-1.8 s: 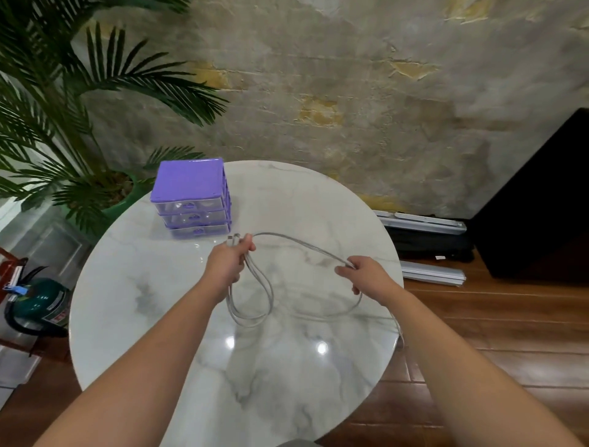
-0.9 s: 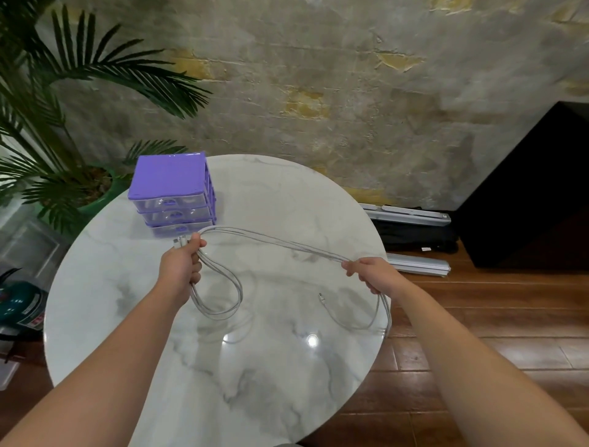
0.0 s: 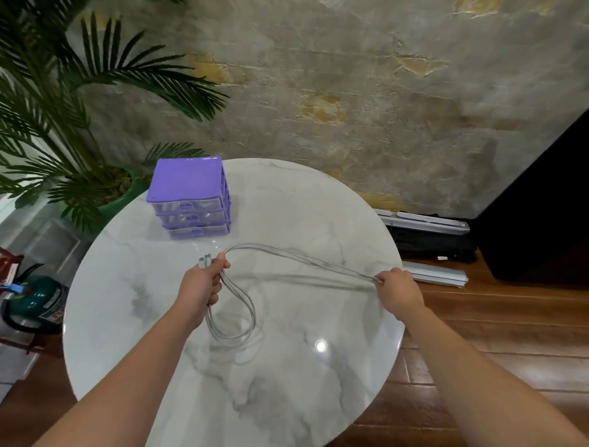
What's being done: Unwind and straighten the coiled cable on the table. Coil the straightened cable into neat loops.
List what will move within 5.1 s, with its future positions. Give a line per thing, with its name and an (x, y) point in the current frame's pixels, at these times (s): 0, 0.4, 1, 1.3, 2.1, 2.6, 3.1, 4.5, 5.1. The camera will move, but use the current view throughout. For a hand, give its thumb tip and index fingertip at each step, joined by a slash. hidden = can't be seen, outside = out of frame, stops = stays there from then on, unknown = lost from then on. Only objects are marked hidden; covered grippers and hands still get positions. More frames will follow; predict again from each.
bundle of white cables: (262, 248) (252, 244) (275, 277) (262, 266) (257, 281) (272, 293) (249, 292) (242, 261) (235, 242)
left hand: (222, 255)/(226, 266) (230, 252)/(230, 266) (188, 228)/(203, 237) (120, 242)/(138, 246) (111, 277)/(117, 283) (129, 290)/(139, 297) (126, 280)/(134, 288) (225, 255)/(225, 292) (198, 243)/(191, 270)
right hand: (381, 279)/(378, 277) (282, 259)/(280, 234) (282, 229)/(304, 248) (333, 240)/(345, 264) (352, 258)/(363, 280) (369, 267)/(371, 258) (256, 288)/(256, 274) (251, 251)/(257, 268) (254, 231)/(257, 252)

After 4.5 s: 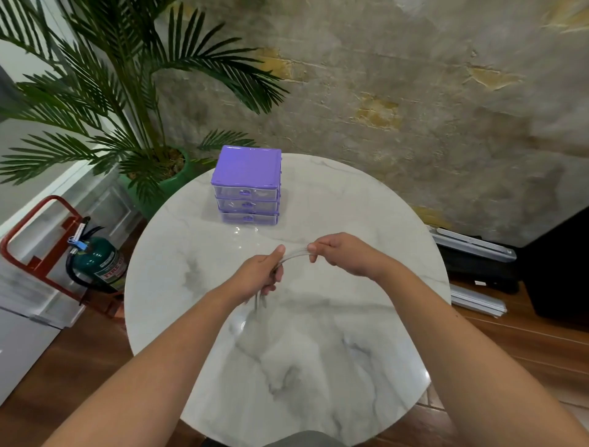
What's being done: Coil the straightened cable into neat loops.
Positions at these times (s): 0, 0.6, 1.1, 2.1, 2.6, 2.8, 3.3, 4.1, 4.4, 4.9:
bundle of white cables: (299, 253) (296, 233) (303, 237) (282, 260) (297, 232) (288, 238) (291, 254) (312, 231) (311, 235) (317, 251)
left hand: (283, 244)/(278, 279) (262, 229)/(254, 253) (268, 240)/(260, 261) (248, 216)/(258, 228) (287, 230)/(293, 249) (276, 219)/(275, 239) (292, 227)/(293, 251) (290, 230)/(276, 238) (281, 230)/(286, 243) (286, 230)/(281, 245)
right hand: (309, 244)/(313, 262) (314, 226)/(315, 246) (322, 217)/(338, 244) (297, 274)/(312, 294) (285, 236)/(304, 257) (293, 229)/(296, 238) (297, 236)/(301, 250) (312, 242)/(301, 243) (315, 246)/(305, 248) (309, 226)/(300, 242)

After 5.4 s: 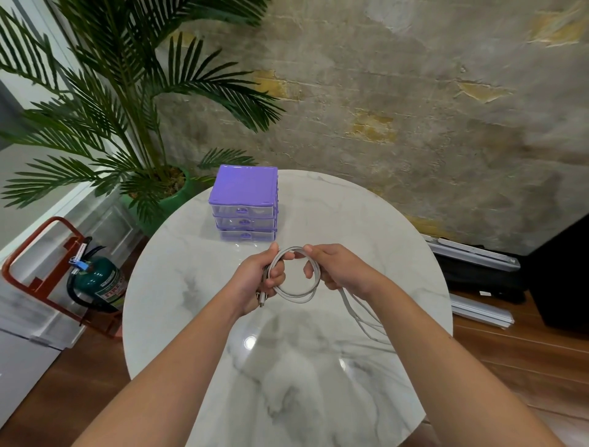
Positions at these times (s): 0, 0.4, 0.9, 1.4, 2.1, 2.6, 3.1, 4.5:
bundle of white cables: (311, 265) (301, 275) (300, 270) (301, 268) (302, 265) (302, 256) (304, 255) (300, 260)
left hand: (277, 242)/(292, 258) (282, 246)/(284, 268) (281, 258)/(286, 270) (289, 251)/(289, 258) (288, 256)/(294, 261) (294, 240)/(295, 248) (303, 246)/(289, 262) (283, 236)/(279, 263)
right hand: (306, 244)/(295, 258) (305, 247)/(308, 268) (316, 249)/(314, 262) (322, 253)/(308, 258) (325, 250)/(314, 255) (320, 237)/(313, 250) (319, 228)/(314, 248) (311, 231)/(305, 250)

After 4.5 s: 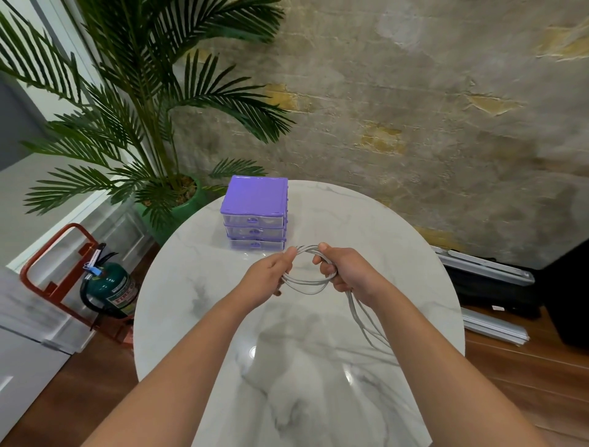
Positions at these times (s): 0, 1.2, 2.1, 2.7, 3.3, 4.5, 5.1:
bundle of white cables: (310, 271) (306, 271) (315, 260) (308, 268) (306, 266) (305, 257) (303, 258)
left hand: (294, 246)/(289, 273) (289, 247)/(304, 263) (274, 263)/(302, 260) (282, 233)/(291, 260) (269, 231)/(282, 257) (281, 225)/(285, 243) (282, 228)/(292, 247)
right hand: (321, 242)/(315, 261) (319, 241)/(311, 261) (336, 233)/(324, 252) (320, 237)/(308, 256) (303, 281)/(307, 278) (324, 264)/(320, 257) (305, 269)/(302, 261)

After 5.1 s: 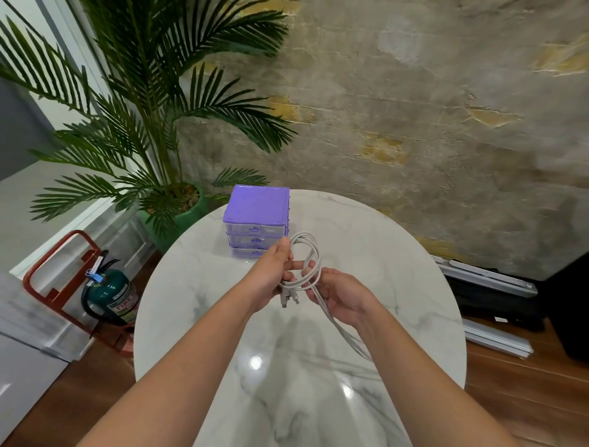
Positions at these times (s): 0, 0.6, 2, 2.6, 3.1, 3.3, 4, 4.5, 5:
bundle of white cables: (305, 267) (284, 257) (300, 284) (297, 279) (292, 280) (295, 271) (279, 258) (278, 262) (276, 269)
left hand: (284, 237)/(293, 257) (255, 231)/(267, 248) (295, 242)/(292, 260) (283, 244)/(283, 264) (275, 239)/(278, 258) (277, 239)/(278, 258) (247, 234)/(250, 244) (241, 234)/(239, 247) (240, 236)/(237, 246)
right hand: (306, 278)/(304, 270) (312, 298)/(302, 307) (310, 271)/(303, 259) (316, 264)/(314, 254) (287, 288)/(316, 282) (328, 222)/(342, 251) (313, 254)/(313, 265) (327, 256)/(318, 253) (332, 278)/(340, 299)

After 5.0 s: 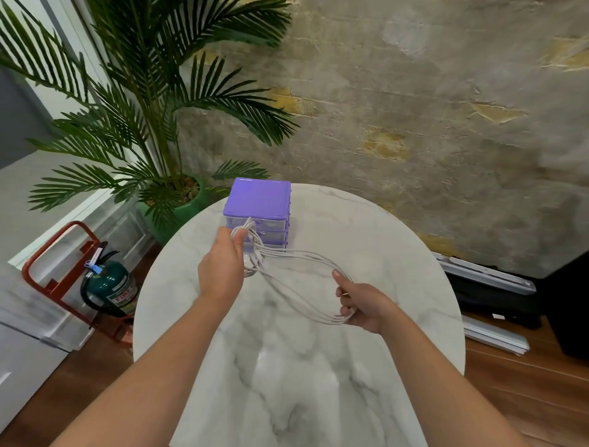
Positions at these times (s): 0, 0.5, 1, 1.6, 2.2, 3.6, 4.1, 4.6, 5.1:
bundle of white cables: (276, 264) (278, 262) (278, 261) (284, 254) (280, 254) (279, 251) (274, 258) (277, 247) (275, 244)
left hand: (240, 229)/(237, 240) (244, 240)/(232, 249) (254, 236)/(251, 247) (256, 231)/(262, 241) (262, 239)/(279, 243) (259, 213)/(250, 240) (264, 225)/(257, 237) (259, 213)/(281, 229) (251, 216)/(264, 249)
right hand: (333, 274)/(341, 294) (332, 275)/(349, 299) (277, 285)/(298, 252) (279, 276)/(278, 277) (299, 253)/(297, 263) (298, 262)/(284, 265) (288, 266)/(284, 250) (296, 246)/(302, 267) (292, 248)/(301, 269)

